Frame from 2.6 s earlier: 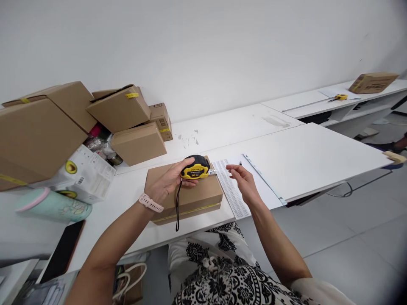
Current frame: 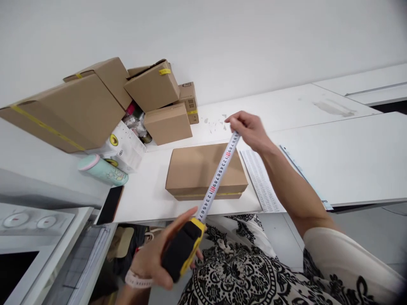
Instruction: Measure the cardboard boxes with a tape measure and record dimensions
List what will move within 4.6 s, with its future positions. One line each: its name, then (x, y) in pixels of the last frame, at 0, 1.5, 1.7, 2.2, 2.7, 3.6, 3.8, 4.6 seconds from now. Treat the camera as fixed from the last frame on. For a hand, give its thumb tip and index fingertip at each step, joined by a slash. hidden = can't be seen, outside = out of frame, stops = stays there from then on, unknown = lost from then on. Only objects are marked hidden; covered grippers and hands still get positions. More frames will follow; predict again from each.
yellow and black tape measure: (183, 248) (240, 271) (241, 272) (241, 272) (240, 270) (157, 227) (165, 209) hidden
cardboard box with yellow tape stripe: (205, 171) (205, 171) (205, 171) (205, 171) (205, 171) (205, 171) (208, 170) (208, 151)
left hand: (171, 279)/(192, 209) outside/(236, 231) outside/(236, 230) outside/(235, 230) outside/(237, 233) (174, 234)/(152, 203) (170, 219)/(159, 195) unknown
right hand: (230, 117)/(227, 123) (211, 144)/(213, 146) (210, 144)/(213, 147) (211, 144)/(213, 146) (210, 144)/(214, 146) (260, 163)/(251, 155) (242, 194)/(241, 173) (237, 123)/(235, 119)

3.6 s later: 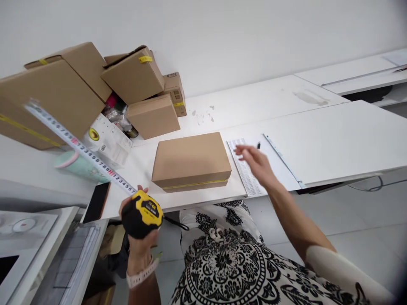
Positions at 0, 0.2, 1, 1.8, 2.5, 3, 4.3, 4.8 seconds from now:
yellow and black tape measure: (142, 215) (150, 199) hidden (210, 192) (213, 193) (214, 204) (195, 179) (195, 179)
cardboard box with yellow tape stripe: (191, 161) (193, 159) (192, 141) (191, 133) stops
pen with black cap: (258, 147) (258, 147) (258, 147) (258, 147) (258, 147) (258, 147) (291, 120) (292, 124)
left hand: (160, 220)/(137, 194) (156, 208)/(145, 186) unknown
right hand: (241, 148)/(233, 142) (226, 179)/(225, 161) (220, 111)/(219, 108) (201, 115)/(203, 118) (200, 116)/(203, 119) (278, 126)/(280, 127) (265, 142)/(263, 145) (258, 146)/(260, 148)

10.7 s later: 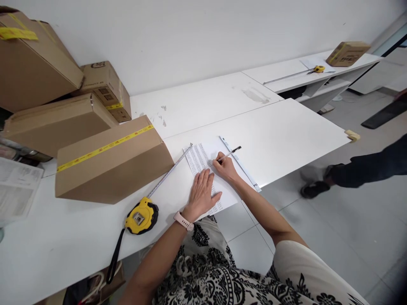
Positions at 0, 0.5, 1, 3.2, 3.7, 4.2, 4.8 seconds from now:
yellow and black tape measure: (141, 217) (141, 217) (141, 217) outside (10, 226) (14, 219) (16, 218)
pen with black cap: (228, 154) (227, 154) (227, 155) (217, 162) stops
right hand: (214, 162)/(218, 163) (214, 162)/(218, 164) (214, 160)/(219, 163) (179, 151)/(176, 144) (172, 157)/(169, 155) (158, 160)/(154, 158) (159, 162)/(154, 160)

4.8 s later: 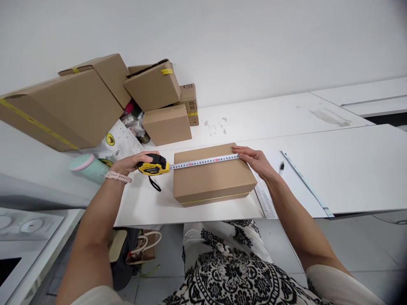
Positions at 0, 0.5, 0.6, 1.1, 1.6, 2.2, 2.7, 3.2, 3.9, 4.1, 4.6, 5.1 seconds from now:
yellow and black tape measure: (153, 165) (149, 174) (150, 189) (237, 262) (249, 266) (249, 265) (248, 266) (247, 268) (186, 234) (176, 228) (173, 226) (178, 216)
cardboard box with yellow tape stripe: (213, 174) (213, 174) (213, 174) (213, 174) (213, 174) (213, 174) (213, 174) (213, 174) (213, 174) (211, 175) (212, 173) (210, 161)
left hand: (154, 161)/(162, 161) (151, 170)/(162, 164) (149, 184)/(163, 170) (234, 261)/(241, 227) (251, 265)/(249, 233) stops
right hand: (238, 154)/(233, 152) (242, 146)/(240, 141) (247, 137)/(245, 132) (209, 144)/(210, 145) (211, 147)/(210, 150) (211, 147)/(211, 149) (212, 147)/(211, 149) (212, 147)/(211, 150) (257, 188)/(251, 178) (255, 192)/(249, 181) (245, 192)/(247, 184) (240, 151)/(243, 141)

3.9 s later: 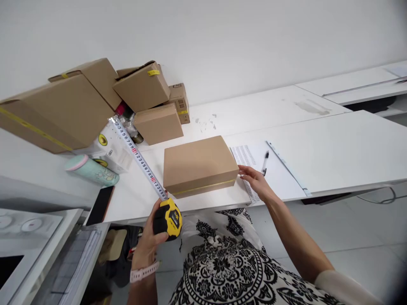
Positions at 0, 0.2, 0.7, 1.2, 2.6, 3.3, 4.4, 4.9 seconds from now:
yellow and black tape measure: (175, 218) (167, 215) (164, 212) (162, 198) (205, 212) (204, 203) (184, 138) (184, 138)
cardboard box with yellow tape stripe: (200, 166) (199, 166) (198, 163) (196, 153) stops
pen with black cap: (265, 163) (265, 163) (265, 163) (265, 163) (265, 163) (265, 163) (287, 150) (281, 153)
right hand: (242, 175)/(237, 167) (240, 180)/(235, 170) (229, 178)/(231, 172) (222, 141)/(226, 133) (202, 128)/(206, 131) (206, 142)/(206, 149) (275, 145)/(274, 148) (260, 152)/(261, 156)

